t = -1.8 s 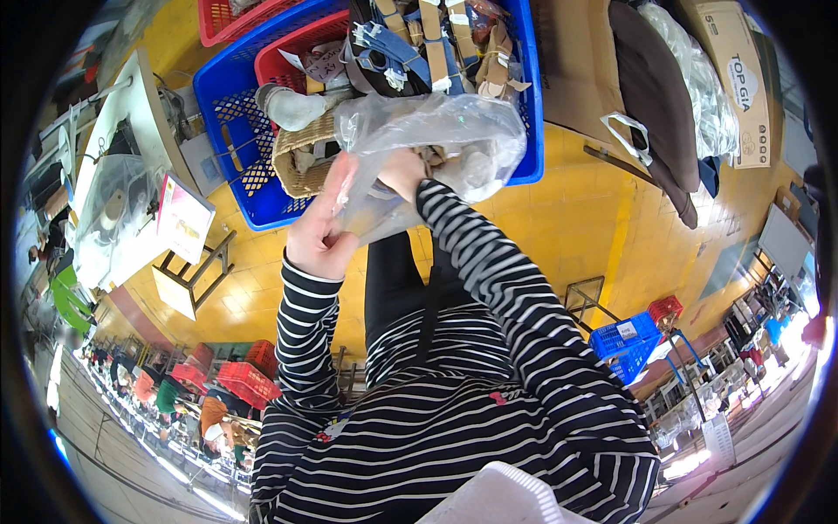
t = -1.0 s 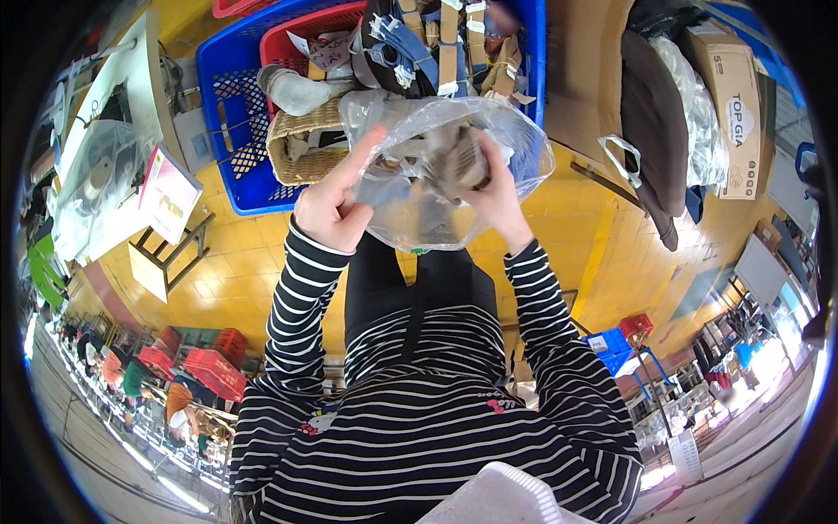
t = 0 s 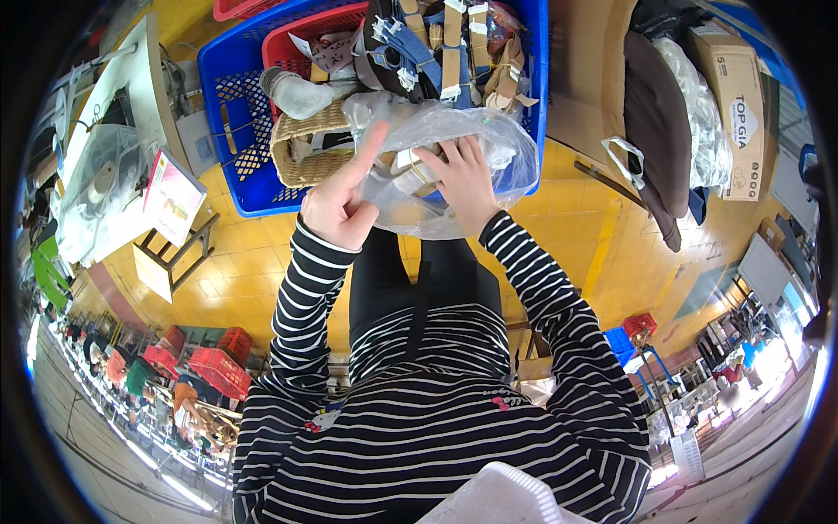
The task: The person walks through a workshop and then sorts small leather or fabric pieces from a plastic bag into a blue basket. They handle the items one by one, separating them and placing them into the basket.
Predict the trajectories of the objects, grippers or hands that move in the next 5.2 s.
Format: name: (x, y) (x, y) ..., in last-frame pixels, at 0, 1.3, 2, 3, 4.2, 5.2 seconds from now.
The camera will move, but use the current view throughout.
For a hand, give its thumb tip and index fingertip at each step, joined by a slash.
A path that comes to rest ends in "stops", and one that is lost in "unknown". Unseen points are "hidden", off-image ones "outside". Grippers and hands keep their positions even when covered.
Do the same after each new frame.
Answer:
large clear plastic bag: (443, 166) (429, 160) (424, 145) (411, 148) (398, 150) (409, 150)
loose bunch of tan and grey strips: hidden hidden hidden (423, 167) (419, 164) (446, 172)
banded bundle of tan strips with white label: (426, 168) (458, 166) hidden hidden hidden hidden
small knotted plastic packet: (487, 151) (442, 132) (426, 140) (376, 123) (374, 116) (385, 117)
left hand: (359, 202)/(391, 143) (336, 181)/(352, 104) (369, 153)/(384, 93) (395, 179)/(391, 177) (385, 175)/(383, 174) (381, 182)/(386, 177)
right hand: (441, 177)/(423, 150) (361, 132)/(362, 119) (443, 146)/(462, 143) (440, 155)/(437, 151) (407, 199)/(413, 167) (489, 185)/(478, 155)

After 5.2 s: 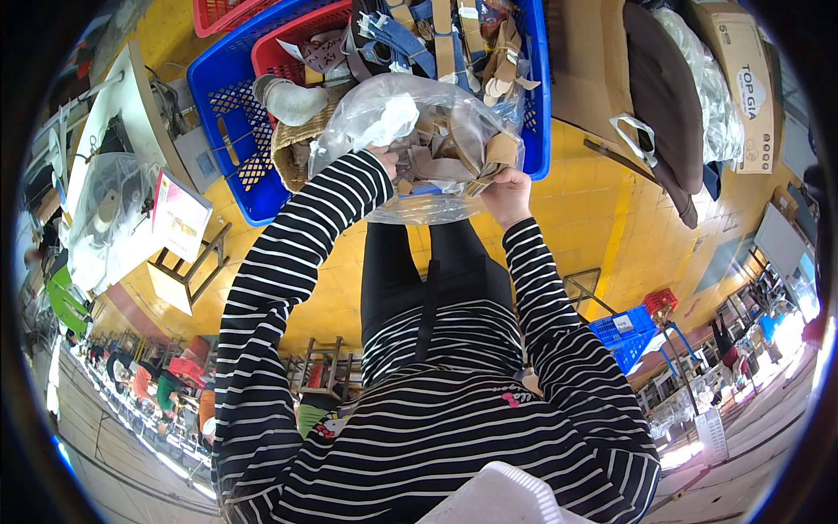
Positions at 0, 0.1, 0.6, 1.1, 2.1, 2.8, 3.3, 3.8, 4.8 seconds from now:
loose bunch of tan and grey strips: (452, 164) (453, 159) (428, 203) (417, 196) (442, 206) (435, 206) (437, 208) (439, 207) (437, 188)
small knotted plastic packet: (384, 113) (391, 114) (403, 130) (400, 137) stops
left hand: (387, 179)/(392, 173) (389, 179)/(394, 173) (416, 182)/(407, 157) (406, 198)/(393, 185) (418, 212)/(422, 195) (454, 244)/(430, 204) (434, 232)/(422, 222) (424, 208)/(416, 175) (412, 205)/(405, 177)
right hand: (497, 175)/(483, 143) (480, 179)/(477, 142) (438, 225)/(427, 208) (435, 201)/(428, 195) (447, 196)/(443, 181) (446, 201)/(443, 171) (441, 193)/(441, 172) (446, 180)/(444, 162) (450, 171)/(442, 159)

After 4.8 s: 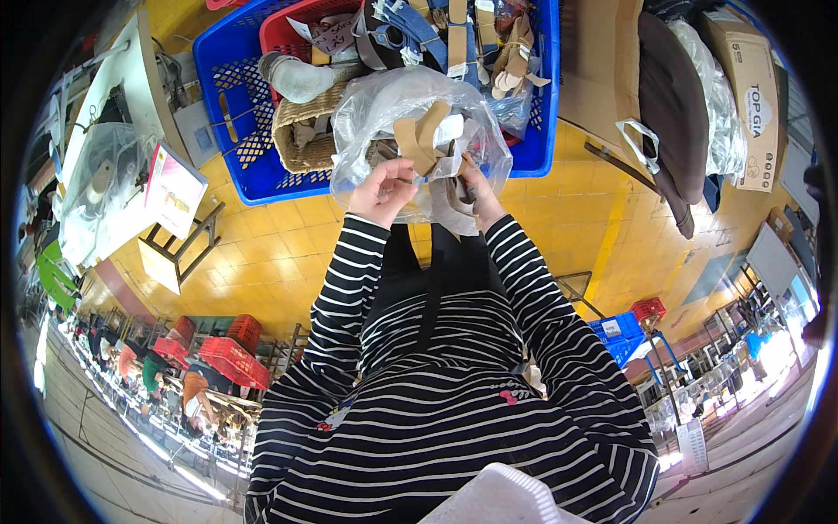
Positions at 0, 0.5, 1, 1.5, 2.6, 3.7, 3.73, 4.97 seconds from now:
large clear plastic bag: (419, 139) (419, 139) (419, 139) (419, 139) (408, 111) stops
loose bunch of tan and grey strips: (439, 177) (436, 181) (441, 186) (439, 235) (444, 237) (438, 182) (437, 178) (440, 160)
left hand: (413, 191)/(408, 162) (412, 137)/(406, 135) (405, 147)/(403, 145) (448, 169)/(460, 162) (454, 158)/(440, 127) (375, 156)/(363, 121) (379, 150)/(364, 117) (386, 132)/(375, 115)
right hand: (453, 160)/(446, 149) (447, 183)/(436, 173) (450, 187)/(441, 172) (443, 217)/(446, 192) (446, 242)/(446, 209) (449, 189)/(455, 139) (445, 181)/(449, 132) (419, 157)/(430, 148)

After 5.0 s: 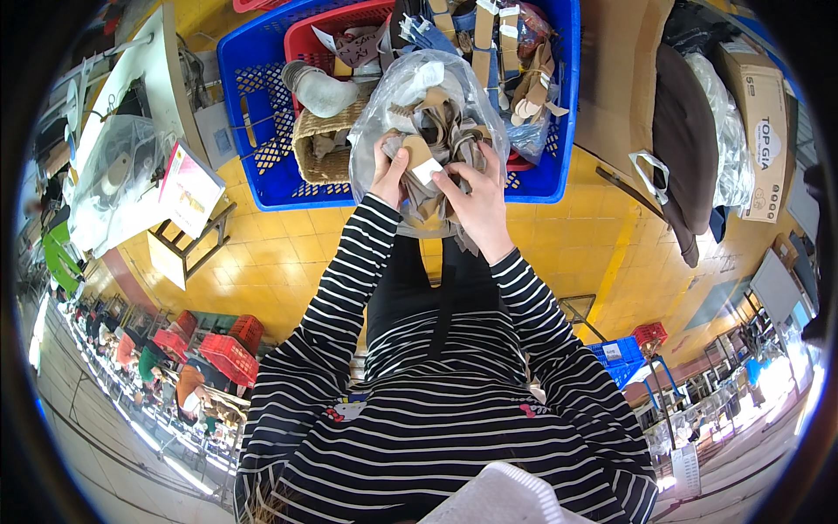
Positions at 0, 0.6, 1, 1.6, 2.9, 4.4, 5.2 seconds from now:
large clear plastic bag: (427, 134) (427, 134) (427, 134) (427, 134) (427, 134) (429, 147) (431, 160)
loose bunch of tan and grey strips: (458, 183) (460, 182) (459, 182) (503, 220) (636, 245) (538, 76) (540, 84)
banded bundle of tan strips with white label: (419, 147) (421, 146) (416, 151) (472, 160) (471, 189) (439, 174) (400, 149)
left hand: (407, 152)/(397, 133) (428, 163)/(405, 136) (407, 155)/(397, 136) (406, 172)/(424, 152) (470, 218)/(451, 162) (460, 200)/(459, 189) (353, 158)/(355, 108)
right hand: (438, 180)/(449, 172) (440, 172)/(456, 170) (439, 179)/(452, 172) (518, 257)/(515, 216) (630, 254)/(615, 219) (586, 102)/(598, 84) (441, 164)/(445, 157)

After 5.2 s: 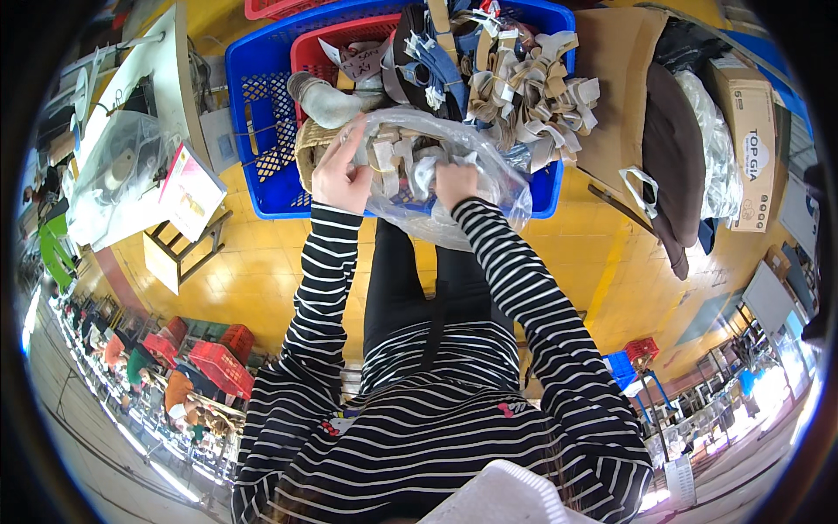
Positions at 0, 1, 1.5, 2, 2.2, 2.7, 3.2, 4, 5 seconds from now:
large clear plastic bag: (432, 173) (442, 174) (440, 170) (440, 170) (440, 170) (451, 176) (461, 180) (449, 173) (463, 162)
banded bundle of tan strips with white label: (388, 162) (388, 162) (388, 162) (388, 162) (388, 162) (388, 162) (388, 162) (437, 176) (470, 186)
small knotted plastic packet: (439, 168) (474, 192) (478, 189) (472, 184) (474, 185) (591, 113) (534, 57) stops
left hand: (357, 167)/(362, 119) (387, 173)/(391, 128) (479, 221)/(462, 185) (456, 210)/(449, 201) (460, 199)/(455, 183) (384, 181)/(383, 150) (376, 176)/(391, 124) (370, 178)/(391, 131) (451, 207)/(456, 181)
right hand: (439, 179)/(443, 172) (513, 166)/(512, 178) (528, 165)/(525, 178) (489, 202)/(491, 166) (506, 197)/(500, 165) (587, 140)/(593, 117) (433, 167)/(426, 165) (473, 176)/(469, 177) (502, 192)/(472, 180)

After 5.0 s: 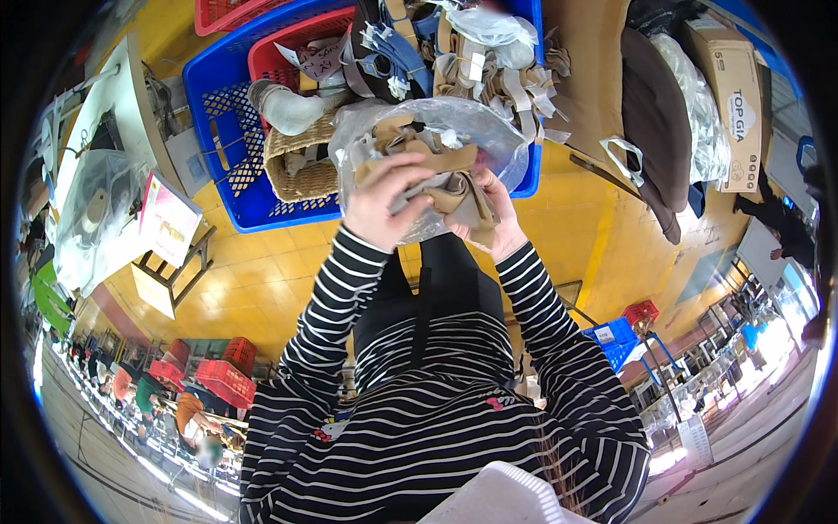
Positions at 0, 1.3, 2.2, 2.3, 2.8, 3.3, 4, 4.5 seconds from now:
banded bundle of tan strips with white label: (439, 181) (449, 174) (416, 174) (410, 178) (405, 187) (404, 192) (392, 209) (420, 185)
left hand: (425, 201)/(427, 174) (349, 168)/(336, 150) (419, 219)/(406, 164) (415, 223)/(401, 167) (393, 221)/(392, 172) (396, 236)/(384, 195) (390, 264)/(364, 234) (428, 241)/(363, 163)
right hand: (477, 177)/(445, 169) (479, 215)/(468, 156) (425, 207)/(437, 162) (431, 201)/(438, 166) (428, 201)/(438, 173) (426, 205)/(441, 171) (422, 232)/(436, 181) (433, 208)/(446, 167)

